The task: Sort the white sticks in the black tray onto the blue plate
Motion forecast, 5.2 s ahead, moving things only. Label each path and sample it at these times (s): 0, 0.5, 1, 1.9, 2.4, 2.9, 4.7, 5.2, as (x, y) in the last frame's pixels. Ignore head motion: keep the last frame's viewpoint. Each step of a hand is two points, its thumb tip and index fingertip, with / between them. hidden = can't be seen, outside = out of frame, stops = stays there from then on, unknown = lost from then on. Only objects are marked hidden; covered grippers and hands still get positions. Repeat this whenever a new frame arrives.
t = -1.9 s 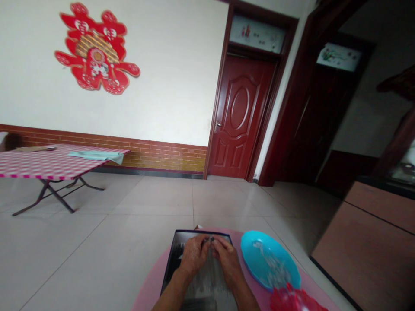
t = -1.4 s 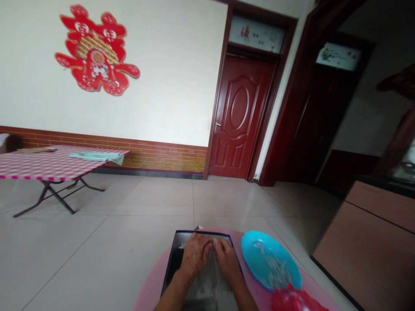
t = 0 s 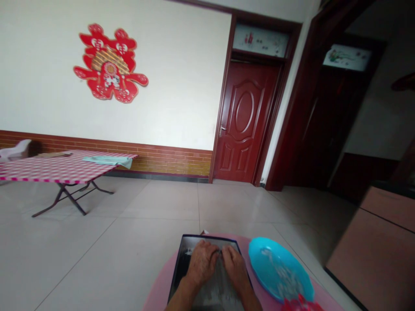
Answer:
clear pen barrel: (219, 251) (218, 251) (219, 252) (201, 235) (211, 243) (214, 247) stops
left hand: (215, 252)/(220, 253) (216, 253)/(220, 254) (217, 253)/(221, 255) (208, 236)/(204, 228) (214, 244)/(216, 240) (215, 249)/(219, 242) (220, 247)/(220, 260) (217, 247)/(216, 262)
right hand: (224, 247)/(221, 256) (224, 249)/(220, 257) (223, 249)/(218, 258) (209, 257)/(206, 272) (271, 255)/(269, 257) (272, 254)/(274, 258) (221, 239)/(217, 236) (220, 241)/(214, 241)

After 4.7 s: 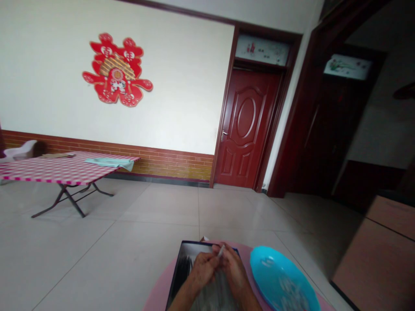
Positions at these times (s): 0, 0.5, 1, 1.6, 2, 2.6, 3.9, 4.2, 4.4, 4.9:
thin black pen refill: hidden hidden hidden hidden (197, 278) (197, 278) (212, 255) (218, 246) (217, 246) (224, 237)
left hand: (220, 255)/(220, 270) (218, 255)/(216, 272) (214, 258)/(219, 259) (212, 263)/(217, 262) outside unknown
right hand: (222, 247)/(217, 244) (220, 249)/(215, 249) (218, 252)/(214, 250) (231, 242)/(223, 242) (230, 244)/(226, 243) (211, 267)/(204, 267) (217, 262)/(214, 264) (222, 256)/(218, 259) (222, 256)/(217, 257) (225, 252)/(220, 249)

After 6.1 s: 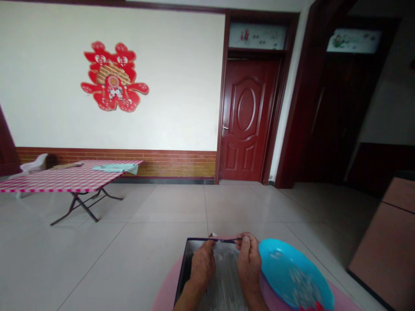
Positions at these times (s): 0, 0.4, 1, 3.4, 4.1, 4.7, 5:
thin black pen refill: (228, 239) (230, 244) (216, 240) hidden hidden hidden hidden
clear pen barrel: (213, 243) (217, 249) (207, 239) (220, 241) (225, 249) stops
left hand: (209, 253)/(215, 243) (212, 255)/(220, 248) (207, 240)/(207, 227) (219, 247)/(222, 238) (225, 253)/(229, 247) (224, 254)/(230, 248) (221, 253)/(225, 253)
right hand: (246, 237)/(242, 235) (244, 236)/(241, 232) (226, 244)/(221, 242) (235, 241)/(234, 238) (231, 247)/(230, 239) (227, 250)/(226, 244) (228, 251)/(225, 246)

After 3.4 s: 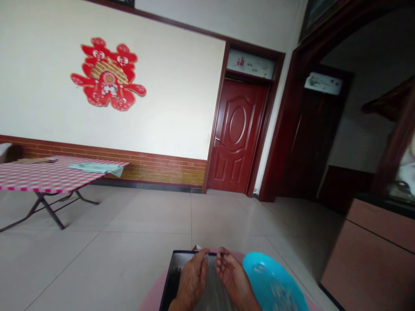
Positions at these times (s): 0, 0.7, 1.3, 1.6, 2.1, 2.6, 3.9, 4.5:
clear pen barrel: (207, 254) (212, 262) (211, 263) (212, 263) stops
left hand: (206, 260)/(210, 250) (212, 267)/(216, 260) (211, 268)/(217, 262) (208, 267)/(211, 267) (209, 266)/(212, 267) (209, 268)/(212, 270) (210, 272)/(213, 274) (209, 266)/(212, 262)
right hand: (223, 254)/(222, 250) (219, 260)/(217, 252) (215, 263)/(213, 257) (215, 264)/(212, 259) (215, 262)/(212, 263) (216, 265)/(214, 266) (218, 265)/(212, 276) (219, 263)/(215, 274)

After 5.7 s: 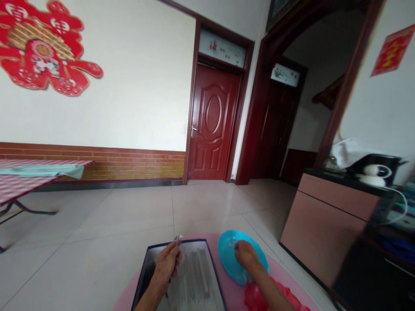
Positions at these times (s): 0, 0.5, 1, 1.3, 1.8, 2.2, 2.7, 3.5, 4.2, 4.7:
clear pen barrel: (177, 243) (183, 246) (182, 243) (185, 245) (190, 246) (189, 248) (187, 249) (184, 246) hidden hidden
left hand: (181, 244)/(182, 247) (186, 246)/(188, 245) (185, 245)/(187, 237) (188, 247)/(191, 238) (189, 251)/(195, 245) (189, 250)/(196, 246) (190, 248)/(191, 262) (179, 255)/(182, 251) (169, 305)/outside (175, 267)/(179, 262)

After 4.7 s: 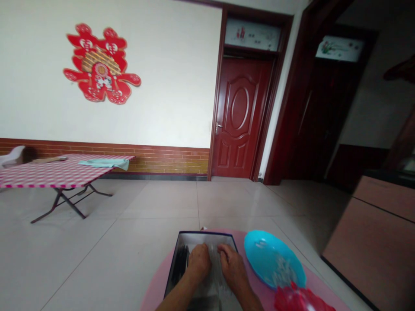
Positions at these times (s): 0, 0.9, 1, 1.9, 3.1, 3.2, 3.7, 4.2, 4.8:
clear pen barrel: hidden (192, 228) (188, 225) (198, 233) (211, 238) (211, 238) (215, 238) (217, 239) (213, 234)
thin black pen refill: (193, 267) (193, 267) (193, 267) (206, 239) (218, 235) (218, 235) (214, 232) hidden hidden
left hand: (203, 254)/(206, 251) (196, 231)/(198, 234) (192, 226)/(195, 228) (194, 222)/(195, 228) (196, 225)/(198, 229) (196, 226)/(198, 229) (210, 228)/(211, 234) (217, 243)/(220, 230) (213, 240)/(218, 227)
right hand: (222, 252)/(215, 249) (212, 265)/(205, 265) (203, 269)/(198, 272) (213, 245)/(211, 246) (232, 233)/(226, 235) (231, 233)/(226, 235) (224, 235)/(219, 231) (225, 235)/(221, 234) (239, 228)/(234, 223)

